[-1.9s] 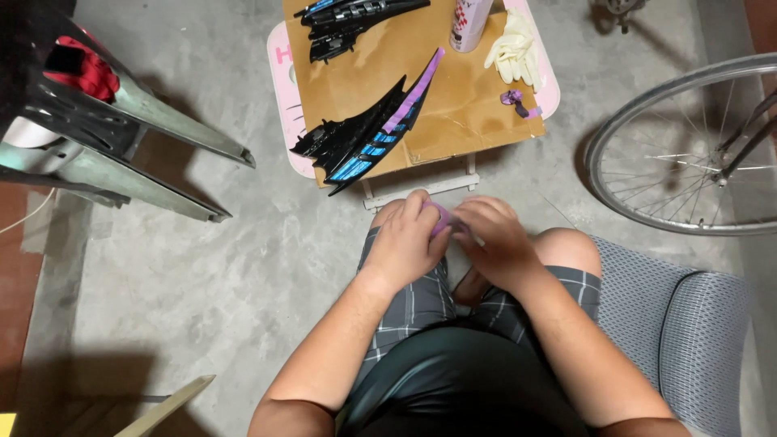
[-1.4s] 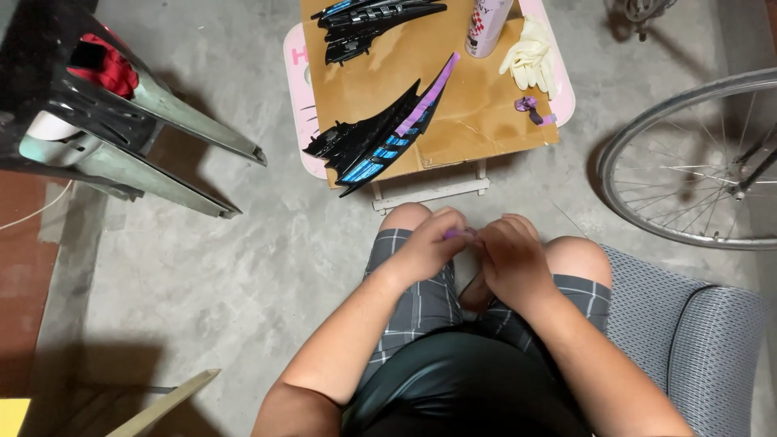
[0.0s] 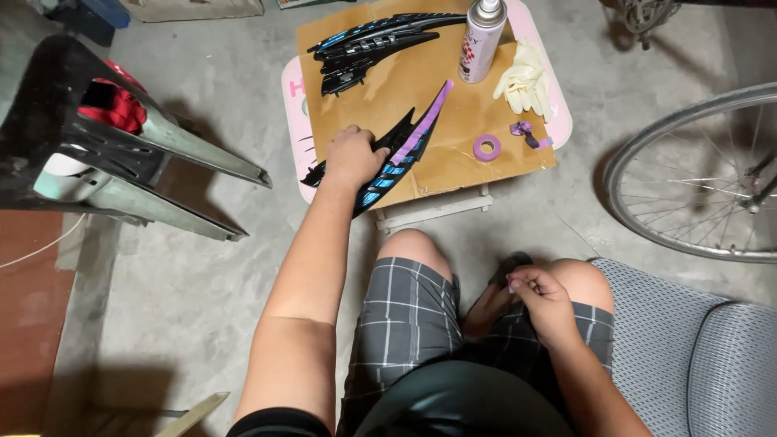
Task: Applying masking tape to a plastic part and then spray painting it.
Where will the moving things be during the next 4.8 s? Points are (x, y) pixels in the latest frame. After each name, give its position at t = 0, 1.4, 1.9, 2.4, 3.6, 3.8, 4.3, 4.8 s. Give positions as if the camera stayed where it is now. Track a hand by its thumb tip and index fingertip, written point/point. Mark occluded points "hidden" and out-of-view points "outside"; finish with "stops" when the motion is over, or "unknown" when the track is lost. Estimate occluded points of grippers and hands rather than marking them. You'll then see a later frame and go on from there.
black and blue plastic wing: (384, 158) (377, 157) (359, 165) (323, 269) (369, 307) (374, 304) (372, 295) (375, 285)
short purple tape strip: (515, 286) (396, 183) (397, 213) (469, 230) (443, 219) (441, 219) (439, 210) (440, 211)
left hand: (387, 152)/(372, 143) (385, 149)/(373, 147) (366, 163)/(359, 146) (361, 218)/(343, 185) (396, 234)/(376, 200) stops
right hand: (512, 281)/(512, 272) (397, 176)/(397, 175) (398, 201)/(397, 198) (477, 223)/(479, 205) (453, 207)/(458, 206) (451, 205)/(455, 206) (450, 197)/(454, 196) (450, 199)/(455, 200)

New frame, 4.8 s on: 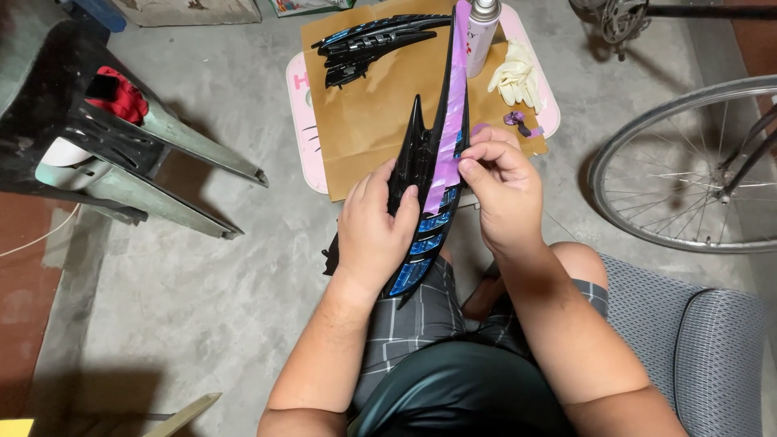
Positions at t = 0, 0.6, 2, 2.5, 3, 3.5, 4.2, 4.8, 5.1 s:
black and blue plastic wing: (425, 171) (428, 173) (424, 176) (430, 182) (429, 184) (430, 186) (436, 195) (442, 203) (444, 219)
short purple tape strip: (452, 171) (454, 165) (458, 183) (460, 166) (463, 165) (462, 168) (535, 120) (506, 129) (496, 133)
left hand: (415, 187)/(398, 160) (418, 189)/(399, 163) (413, 191)/(396, 166) (422, 196)/(405, 172) (420, 200)/(404, 173) (420, 200)/(407, 174) (418, 207)/(418, 178) (424, 230)/(411, 192) (442, 252)/(442, 211)
right hand: (462, 160)/(466, 159) (456, 163)/(470, 153) (465, 168)/(472, 170) (472, 153)/(477, 155) (468, 151)/(474, 149) (465, 157)/(472, 157) (524, 171)/(563, 127) (472, 198)/(530, 133) (482, 186)/(510, 136)

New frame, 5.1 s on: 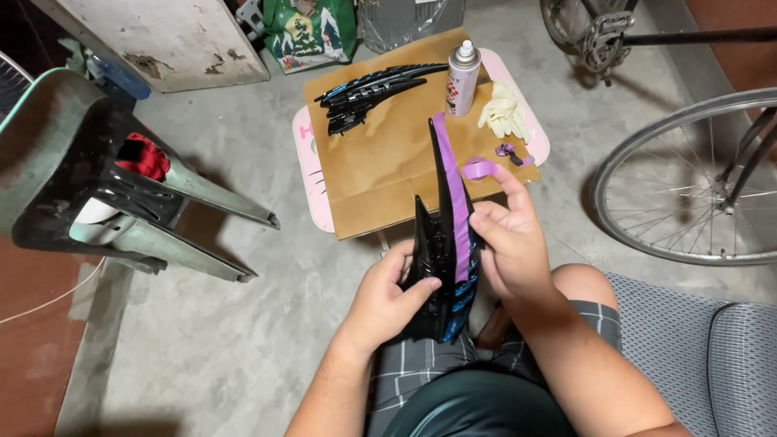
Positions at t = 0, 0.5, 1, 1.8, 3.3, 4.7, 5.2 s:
black and blue plastic wing: (442, 249) (450, 281) (453, 280) (459, 236) (446, 236) (378, 236) (366, 232)
short purple tape strip: (483, 168) (473, 175) (481, 175) (554, 159) (512, 195) hidden hidden
left hand: (442, 281)/(439, 242) (444, 286)/(450, 243) (429, 273)/(448, 246) (402, 291)/(397, 263) (376, 268)/(369, 248) (330, 270)/(322, 253) (317, 265)/(311, 251)
right hand: (475, 216)/(496, 168) (479, 209)/(478, 183) (482, 203)/(480, 178) (533, 181)/(563, 163) (521, 184)/(548, 164) unknown

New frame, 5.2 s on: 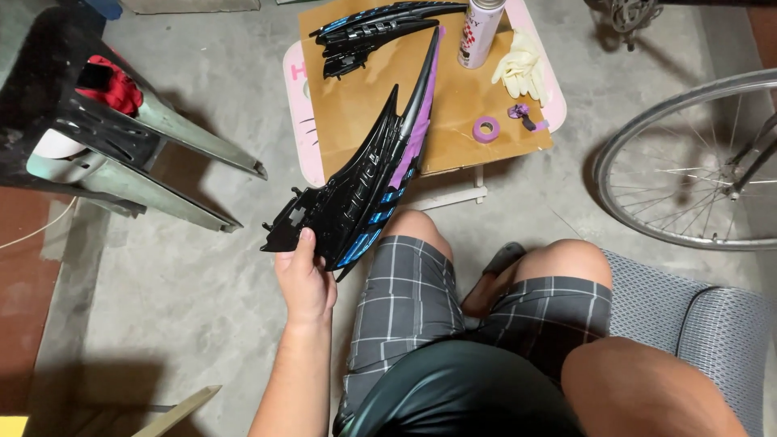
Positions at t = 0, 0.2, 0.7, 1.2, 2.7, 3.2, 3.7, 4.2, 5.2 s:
black and blue plastic wing: (362, 192) (369, 190) (374, 192) (418, 207) (371, 167) (410, 158) (375, 197) (382, 185) outside
spray paint can: (480, 29) (480, 29) (480, 29) (480, 29) outside outside outside (759, 334) (747, 63)
left hand: (307, 223)/(300, 208) (310, 225)/(307, 212) (310, 233)/(311, 216) (357, 259)/(349, 234) (339, 209)/(328, 187) (374, 205)/(357, 175) (341, 238)/(326, 213) (344, 220)/(331, 195) outside

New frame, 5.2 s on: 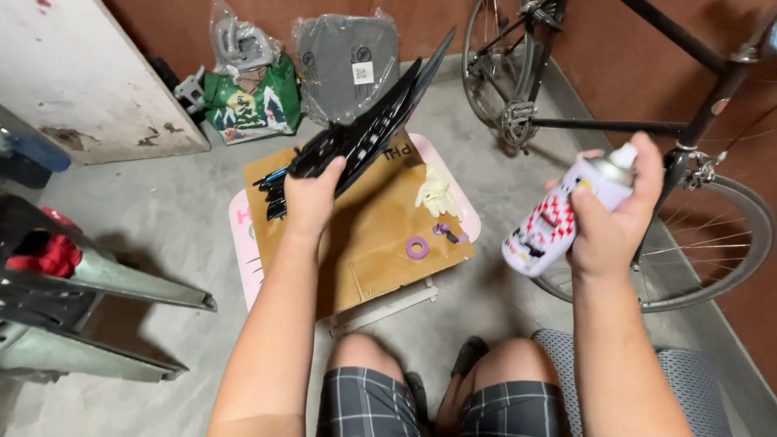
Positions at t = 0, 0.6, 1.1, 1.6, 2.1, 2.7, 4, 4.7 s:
black and blue plastic wing: (364, 131) (437, 80) (451, 73) (441, 71) (438, 78) (433, 78) stops
spray paint can: (566, 216) (633, 110) (619, 51) (542, 98) (541, 86) (541, 104) (584, 60) (530, 112)
left hand: (340, 161)/(329, 148) (405, 105)/(397, 91) (424, 105)/(420, 102) (414, 105)/(411, 101) (411, 111)/(410, 104) (407, 114)/(406, 106) (404, 113)/(401, 109) (404, 114)/(397, 108)
right hand: (579, 189)/(637, 145) (629, 88)/(716, 33) (611, 24)/outside (527, 76)/(565, 19) (530, 57)/outside (529, 78)/(572, 18) (569, 31)/outside (510, 98)/(537, 44)

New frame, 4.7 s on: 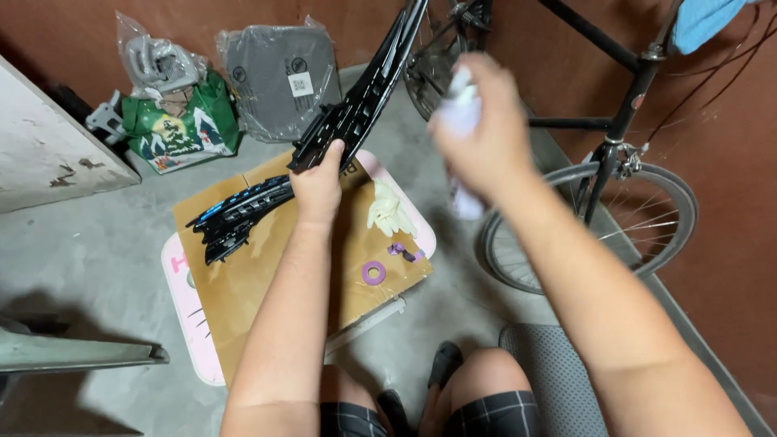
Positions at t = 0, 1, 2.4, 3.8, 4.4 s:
black and blue plastic wing: (362, 100) (360, 109) (305, 287) (335, 228) (335, 129)
spray paint can: (463, 143) (440, 171) (537, 373) (488, 241) (495, 107)
left hand: (337, 142)/(330, 135) (337, 146)/(319, 135) (260, 332)/(230, 304) (309, 293)/(308, 279) (300, 201)/(311, 177)
right hand: (443, 124)/(461, 68) (415, 152)/(435, 92) (531, 348)/(564, 309) (465, 218)/(516, 168) (473, 78)/(519, 18)

